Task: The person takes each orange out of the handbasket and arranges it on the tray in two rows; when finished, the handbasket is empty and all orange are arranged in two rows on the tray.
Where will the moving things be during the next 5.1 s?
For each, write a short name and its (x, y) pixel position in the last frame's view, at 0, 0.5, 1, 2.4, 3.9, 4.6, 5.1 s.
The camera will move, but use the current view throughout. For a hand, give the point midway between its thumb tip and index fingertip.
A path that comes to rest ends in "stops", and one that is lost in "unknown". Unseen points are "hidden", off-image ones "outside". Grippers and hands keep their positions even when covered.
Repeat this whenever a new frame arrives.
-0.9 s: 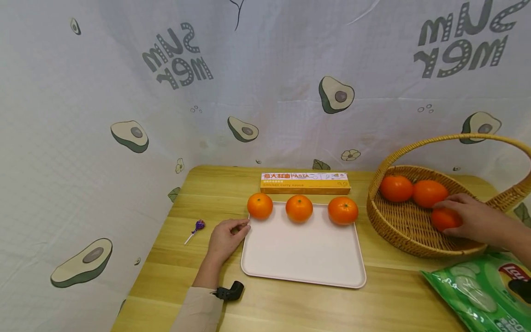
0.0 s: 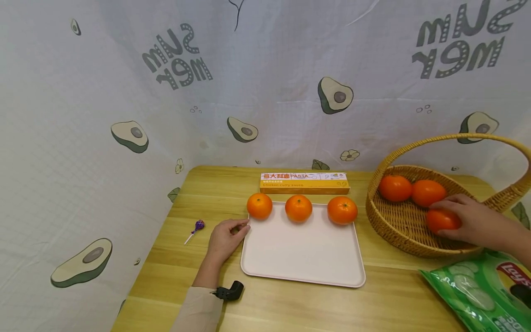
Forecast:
orange: (443, 219) (430, 214) (413, 214) (368, 233) (313, 244) (295, 248) (287, 245)
right hand: (450, 223) (434, 219) (419, 221) (371, 239) (314, 244) (298, 239) (291, 236)

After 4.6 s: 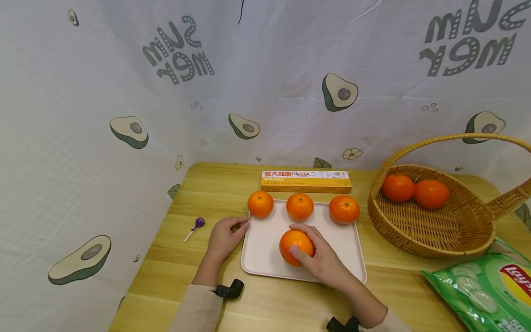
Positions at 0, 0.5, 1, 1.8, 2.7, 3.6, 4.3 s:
orange: (296, 247) (288, 245) (282, 243) (261, 252) (256, 257) stops
right hand: (299, 239) (293, 235) (287, 236) (265, 253) (262, 260) stops

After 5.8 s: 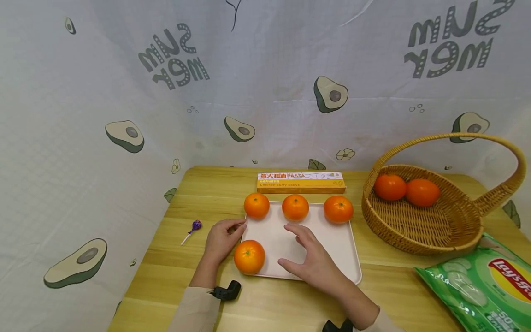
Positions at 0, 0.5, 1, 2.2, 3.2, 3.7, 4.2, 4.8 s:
right hand: (290, 246) (321, 232) (356, 223) (408, 182) (393, 183) stops

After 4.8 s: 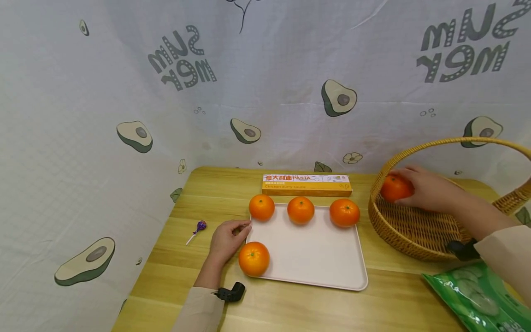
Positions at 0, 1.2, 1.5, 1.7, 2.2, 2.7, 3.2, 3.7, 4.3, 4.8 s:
orange: (397, 188) (393, 204) (382, 209) (373, 212) (354, 223) (332, 235) (319, 245) (308, 259) (300, 264) (300, 264)
right hand: (405, 189) (398, 208) (389, 212) (380, 216) (363, 228) (343, 239) (329, 251) (316, 263) (310, 267) (310, 266)

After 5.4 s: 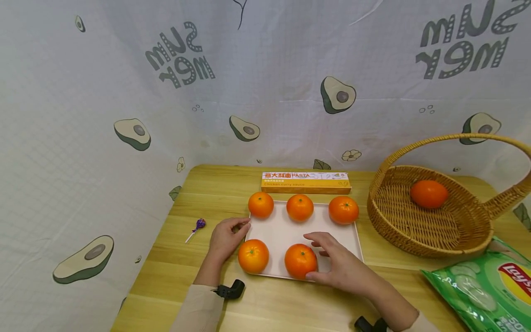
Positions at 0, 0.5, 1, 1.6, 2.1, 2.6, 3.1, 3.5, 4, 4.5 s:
right hand: (313, 258) (330, 245) (357, 231) (379, 227) (394, 215) (415, 201) (433, 194) (440, 193) stops

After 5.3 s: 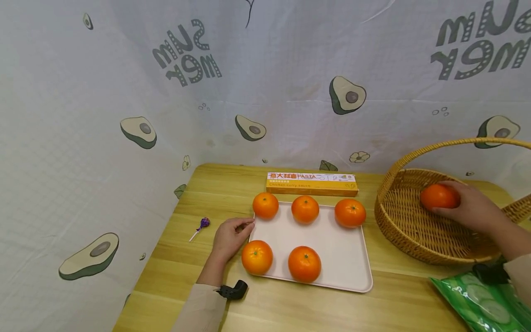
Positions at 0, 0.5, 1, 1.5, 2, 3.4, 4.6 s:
orange: (440, 198) (439, 198) (432, 201) (426, 204) (422, 210) (378, 247) (361, 270)
right hand: (450, 197) (452, 196) (445, 201) (438, 206) (434, 212) (385, 250) (366, 273)

